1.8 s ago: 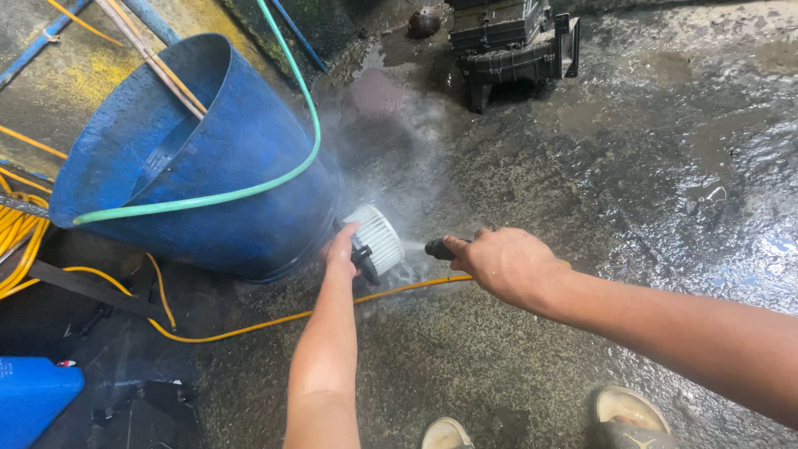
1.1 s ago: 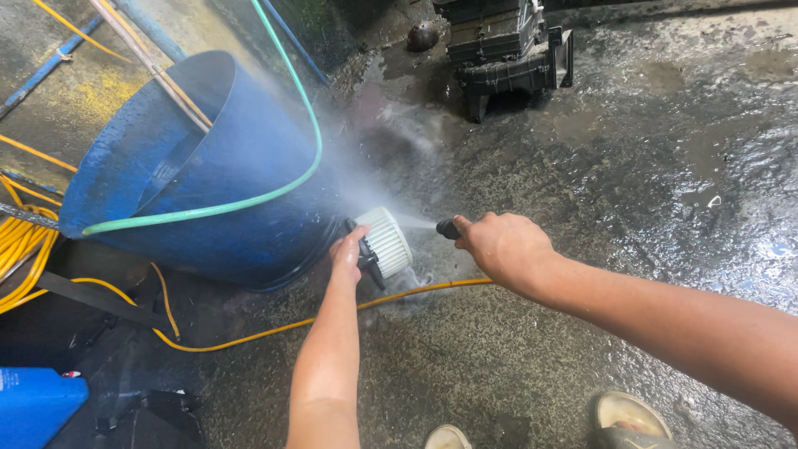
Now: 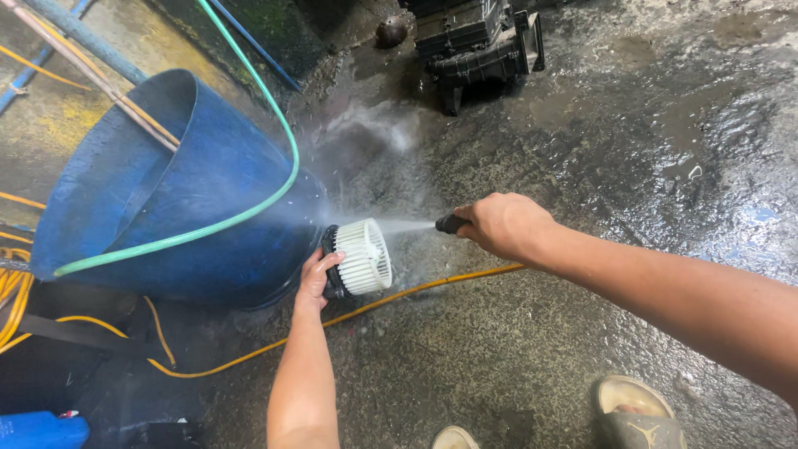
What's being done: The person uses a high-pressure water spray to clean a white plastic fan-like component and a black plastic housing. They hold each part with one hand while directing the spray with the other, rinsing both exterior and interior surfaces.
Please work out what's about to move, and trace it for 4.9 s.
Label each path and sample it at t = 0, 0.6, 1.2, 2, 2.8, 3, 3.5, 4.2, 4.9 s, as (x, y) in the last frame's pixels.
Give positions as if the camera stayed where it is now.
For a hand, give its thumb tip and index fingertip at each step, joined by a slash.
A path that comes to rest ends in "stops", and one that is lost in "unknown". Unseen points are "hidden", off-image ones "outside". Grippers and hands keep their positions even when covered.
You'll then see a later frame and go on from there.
white blower fan with black base: (359, 257) (365, 248) (374, 251) (368, 250) (356, 243) (367, 248) (374, 241) (365, 230) (373, 230)
black spray nozzle on yellow hose: (450, 224) (451, 265) (446, 231) (435, 228) (430, 269) (416, 253) (394, 251) (404, 259) (396, 254)
left hand: (340, 255)/(340, 243) (348, 249)/(348, 234) (358, 245)/(343, 235) (350, 245)/(351, 236) (344, 229)/(341, 227) (354, 230)/(351, 233) (355, 221)/(351, 230) (333, 218)/(344, 227) (344, 217)/(353, 226)
right hand: (459, 233)/(454, 217) (461, 272)/(454, 260) (456, 240)/(458, 227) (449, 243)/(447, 217) (437, 278)/(441, 270) (427, 266)/(431, 250) (415, 256)/(406, 239) (429, 269)/(411, 248) (420, 263)/(407, 244)

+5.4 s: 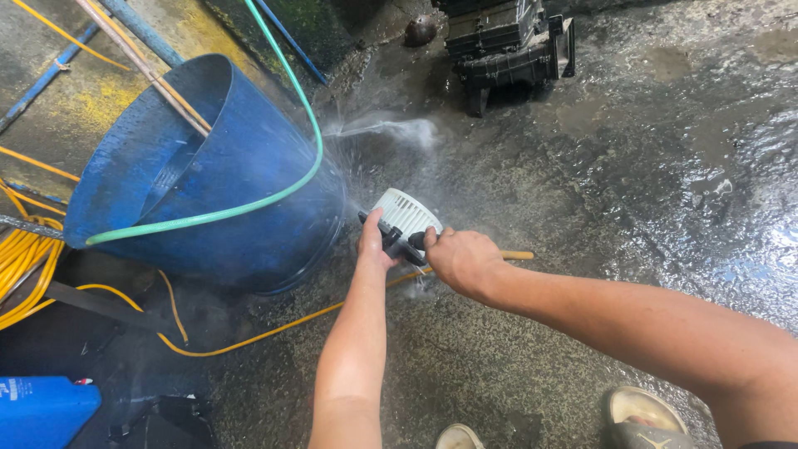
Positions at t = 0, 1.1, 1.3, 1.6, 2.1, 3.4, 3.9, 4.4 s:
white blower fan with black base: (404, 223) (407, 256) (409, 253) (414, 252) (419, 248) (403, 243) (397, 247) (375, 251)
black spray nozzle on yellow hose: (419, 241) (428, 228) (424, 232) (429, 230) (431, 234) (424, 255) (432, 228) (469, 212)
left hand: (379, 208)/(390, 218) (404, 243)/(392, 237) (408, 245)/(392, 231) (416, 249)/(398, 228) (422, 248)/(404, 224) (399, 229)/(384, 227) (390, 230)/(377, 229) (364, 246)/(352, 235)
right hand: (438, 245)/(438, 231) (445, 235)/(448, 231) (439, 244)/(444, 244) (449, 244)/(448, 245) (450, 248)/(446, 249) (442, 261)/(444, 255) (446, 235)/(451, 236) (474, 224)/(491, 223)

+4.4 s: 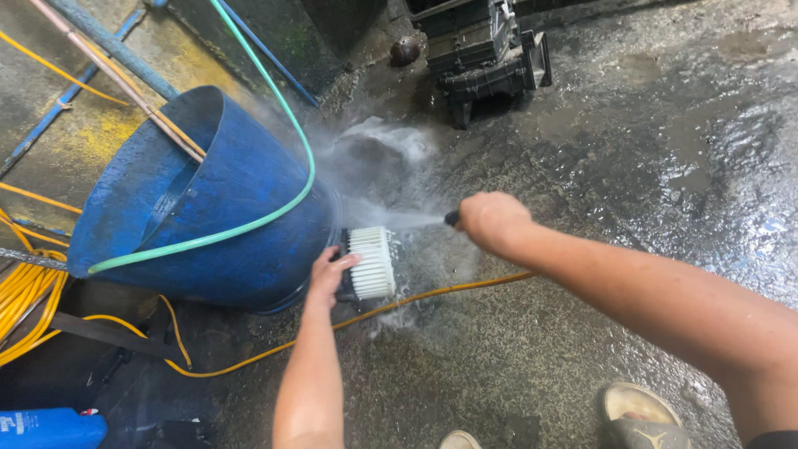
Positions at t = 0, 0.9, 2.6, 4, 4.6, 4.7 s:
white blower fan with black base: (368, 263) (351, 266) hidden hidden hidden hidden
black spray nozzle on yellow hose: (454, 218) (439, 282) (586, 186) (655, 197) (652, 203) (654, 207)
black plastic blower housing: (483, 61) (483, 61) (483, 61) (483, 61) outside (504, 5)
right hand: (459, 230)/(476, 229) (451, 296)/(458, 280) (600, 189)/(607, 191) (675, 201)/(666, 196) (672, 209)/(671, 206) (670, 212)/(672, 206)

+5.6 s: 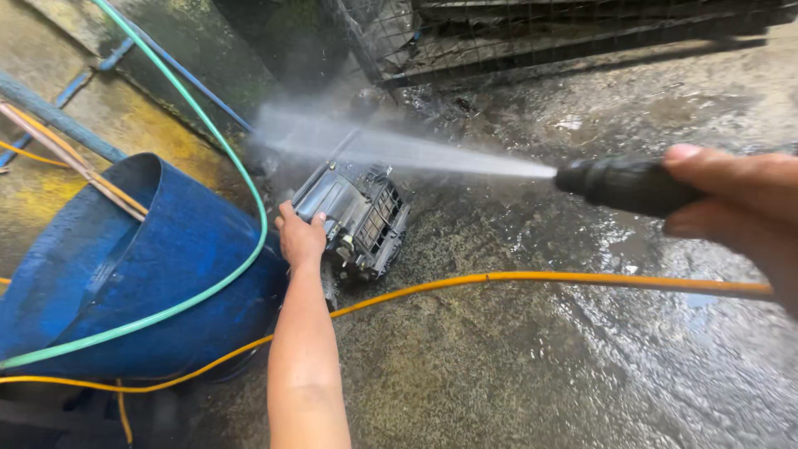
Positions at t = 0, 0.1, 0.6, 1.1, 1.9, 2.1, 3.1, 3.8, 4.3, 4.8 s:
black spray nozzle on yellow hose: (623, 186) (580, 203) (458, 291) (475, 240) (482, 225) (481, 220) (470, 250) (452, 240) (471, 215) (475, 227)
black plastic blower housing: (352, 222) (356, 222) (341, 235) (328, 254) (321, 249) stops
left hand: (323, 216)/(289, 203) (326, 218)/(294, 208) (307, 236)/(301, 225) (298, 232)/(287, 235) (289, 234)/(278, 234) (287, 236)/(280, 238) stops
right hand: (679, 225)/(669, 173) (632, 247)/(615, 191) (493, 313)/(501, 257) (504, 259)/(506, 238) (502, 232)/(496, 214) (500, 232)/(493, 216) (485, 255)/(479, 243) (468, 248)/(465, 230) (483, 222)/(485, 209) (486, 234)/(488, 221)

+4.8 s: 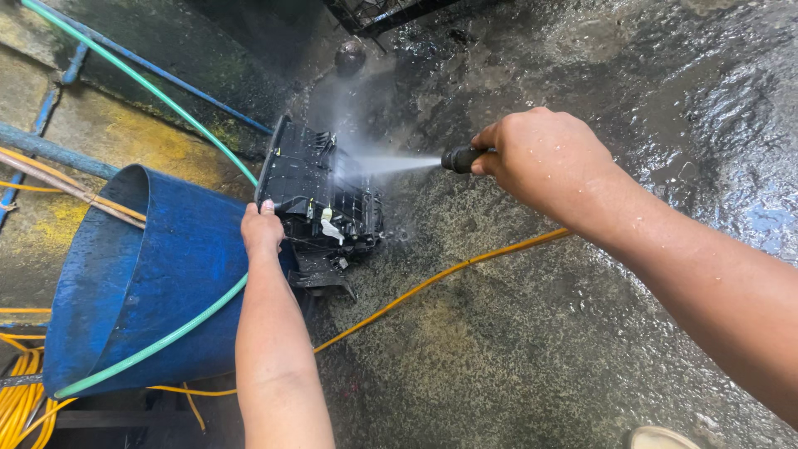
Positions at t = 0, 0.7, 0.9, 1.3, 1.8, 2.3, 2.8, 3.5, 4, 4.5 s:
black spray nozzle on yellow hose: (463, 160) (464, 179) (467, 185) (467, 186) (467, 197) (436, 204) (397, 209) (452, 136) (435, 171) (428, 213)
right hand: (476, 166)/(478, 148) (478, 185)/(477, 177) (481, 186)/(479, 177) (481, 193)/(479, 181) (481, 199)/(478, 189) (452, 212)/(450, 203) (413, 219)/(414, 199) (471, 143)/(473, 125) (455, 179)/(457, 160) (442, 222)/(444, 212)

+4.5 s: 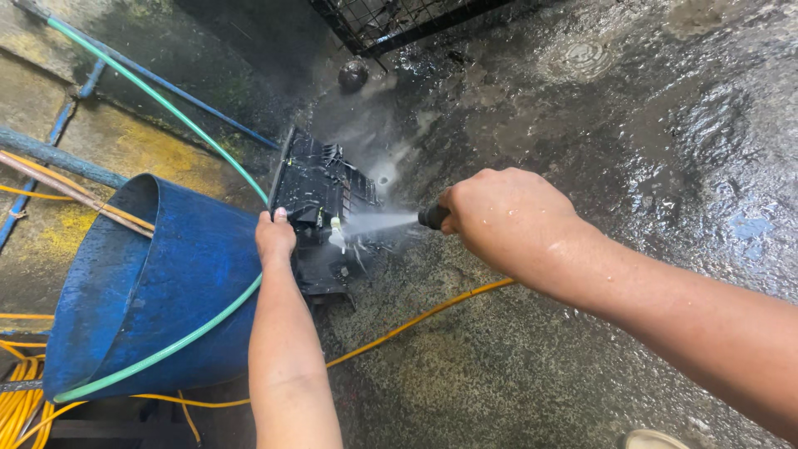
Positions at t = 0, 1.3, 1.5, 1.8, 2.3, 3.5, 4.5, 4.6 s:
black spray nozzle on yellow hose: (434, 217) (468, 211) (474, 215) (443, 237) (437, 256) (443, 282) (451, 265) (445, 267)
black plastic blower housing: (325, 217) (342, 240) stops
left hand: (281, 208)/(277, 216) (298, 201)/(288, 208) stops
right hand: (447, 225)/(448, 217) (490, 217)/(495, 212) (490, 221)/(497, 219) (472, 245)/(468, 242) (465, 268)/(472, 273) (482, 280)/(487, 286) (496, 286)/(495, 292) (492, 290)/(491, 296)

